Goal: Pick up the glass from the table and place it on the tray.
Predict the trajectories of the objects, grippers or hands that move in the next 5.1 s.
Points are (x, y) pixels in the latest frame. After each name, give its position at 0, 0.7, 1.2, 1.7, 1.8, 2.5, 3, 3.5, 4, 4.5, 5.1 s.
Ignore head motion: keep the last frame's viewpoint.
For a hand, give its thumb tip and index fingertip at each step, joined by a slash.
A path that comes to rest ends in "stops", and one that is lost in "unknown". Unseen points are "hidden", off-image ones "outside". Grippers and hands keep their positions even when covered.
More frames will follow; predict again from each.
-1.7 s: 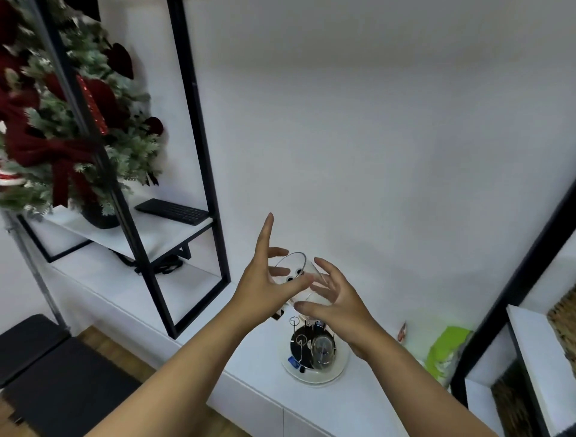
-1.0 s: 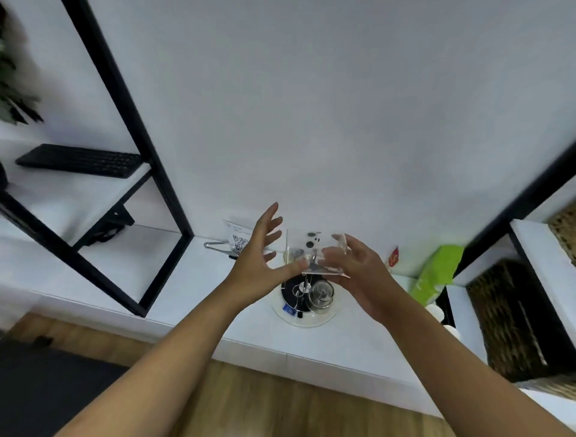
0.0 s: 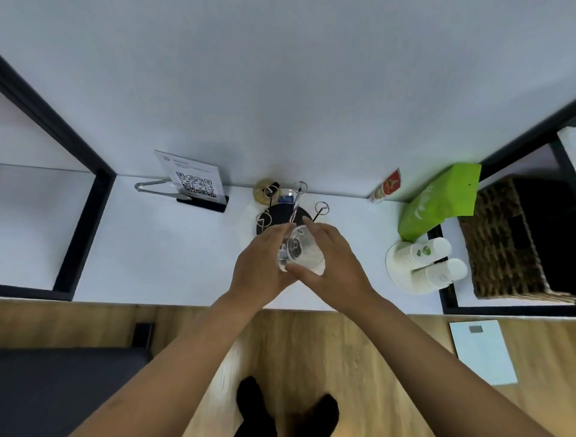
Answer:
clear drinking glass: (300, 250) (281, 245) (282, 248) (285, 252) stops
left hand: (303, 267)/(292, 226) (295, 265)/(276, 229) (295, 267)/(279, 234) (296, 269)/(280, 238) (297, 270)/(280, 239) (290, 292)/(267, 238) (319, 283)/(313, 223) (479, 280)/(481, 136) unknown
right hand: (289, 262)/(304, 220) (300, 256)/(313, 228) (295, 257)/(306, 231) (298, 261)/(308, 232) (298, 263)/(309, 233) (315, 268)/(322, 235) (346, 255)/(351, 216) outside unknown

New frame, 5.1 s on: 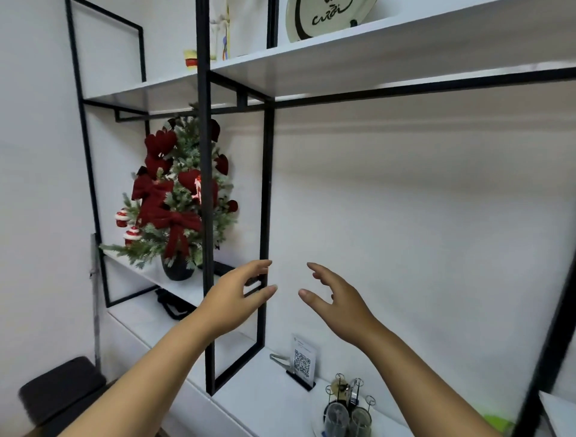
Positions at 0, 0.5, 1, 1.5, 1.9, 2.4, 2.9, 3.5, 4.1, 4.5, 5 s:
left hand: (275, 284)/(270, 259) (277, 365)/(259, 320) outside unknown
right hand: (302, 291)/(307, 263) (308, 364)/(295, 315) outside unknown

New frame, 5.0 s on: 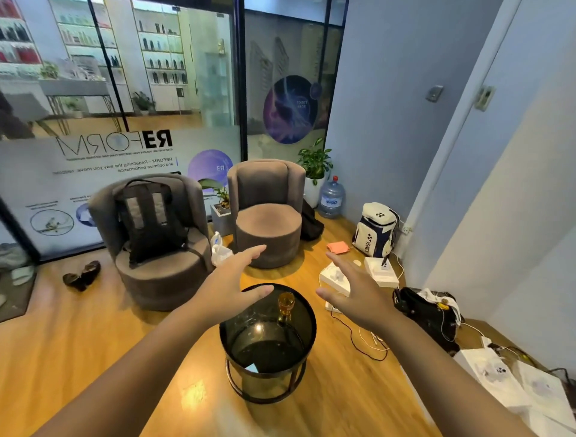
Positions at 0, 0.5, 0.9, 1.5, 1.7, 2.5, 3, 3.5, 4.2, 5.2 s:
amber glass with brown sleeve: (285, 305) (285, 305) (285, 305) (285, 305) (285, 305) (279, 306) (237, 288) (170, 278) outside hidden
left hand: (271, 289)/(264, 244) (274, 266)/(270, 230) (285, 280)/(279, 250) (297, 302)/(287, 279) (298, 307)/(287, 284) (286, 310)/(276, 288) (249, 288)/(232, 267) (179, 264)/(152, 242) outside unknown
right hand: (315, 287)/(325, 249) (295, 268)/(310, 242) (296, 277)/(306, 258) (301, 302)/(308, 286) (303, 312)/(310, 295) (292, 312)/(297, 296) (249, 303)/(246, 282) (164, 287)/(161, 262) outside unknown

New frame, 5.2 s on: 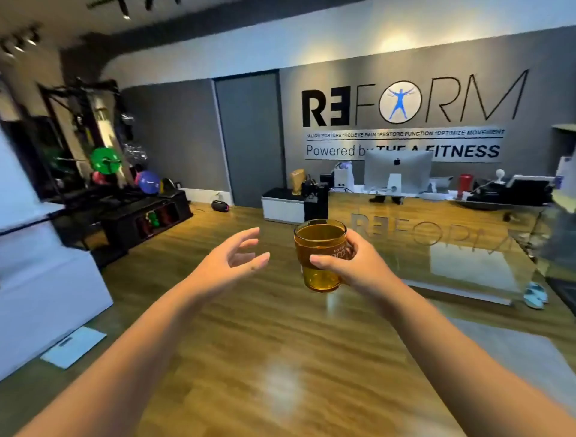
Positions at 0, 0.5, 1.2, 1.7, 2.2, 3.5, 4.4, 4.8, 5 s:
amber glass with brown sleeve: (321, 254) (140, 239) (34, 222) (15, 196) outside outside outside outside outside
left hand: (268, 256)/(262, 227) (54, 253)/(62, 238) outside outside outside outside outside outside outside
right hand: (312, 262)/(322, 232) (118, 242)/(137, 220) (16, 225)/(33, 211) (3, 195)/(8, 186) outside outside outside outside outside

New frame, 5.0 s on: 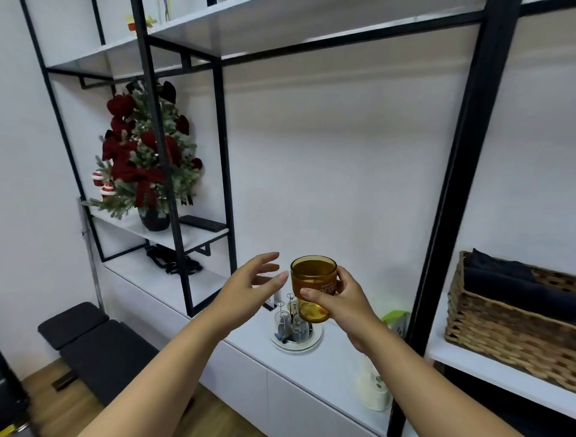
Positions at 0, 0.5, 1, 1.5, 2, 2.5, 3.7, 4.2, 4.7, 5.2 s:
amber glass with brown sleeve: (314, 287) (271, 249) (269, 224) (280, 214) (279, 237) (280, 254) (275, 290) (277, 301) (278, 308) (278, 313)
left hand: (286, 272)/(280, 250) (280, 241)/(264, 220) (281, 214)/(261, 199) (275, 203)/(270, 198) (275, 239)/(276, 224) (279, 265)/(280, 242) (275, 298)/(278, 284) (276, 310)/(281, 294) (277, 317)/(282, 302) (277, 322)/(282, 306)
right hand: (302, 295)/(314, 270) (263, 252)/(270, 237) (262, 226)/(268, 214) (291, 215)/(284, 221) (278, 241)/(297, 234) (272, 259)/(286, 244) (276, 313)/(293, 304) (277, 319)/(293, 310) (278, 322)/(292, 315) (278, 322)/(293, 316)

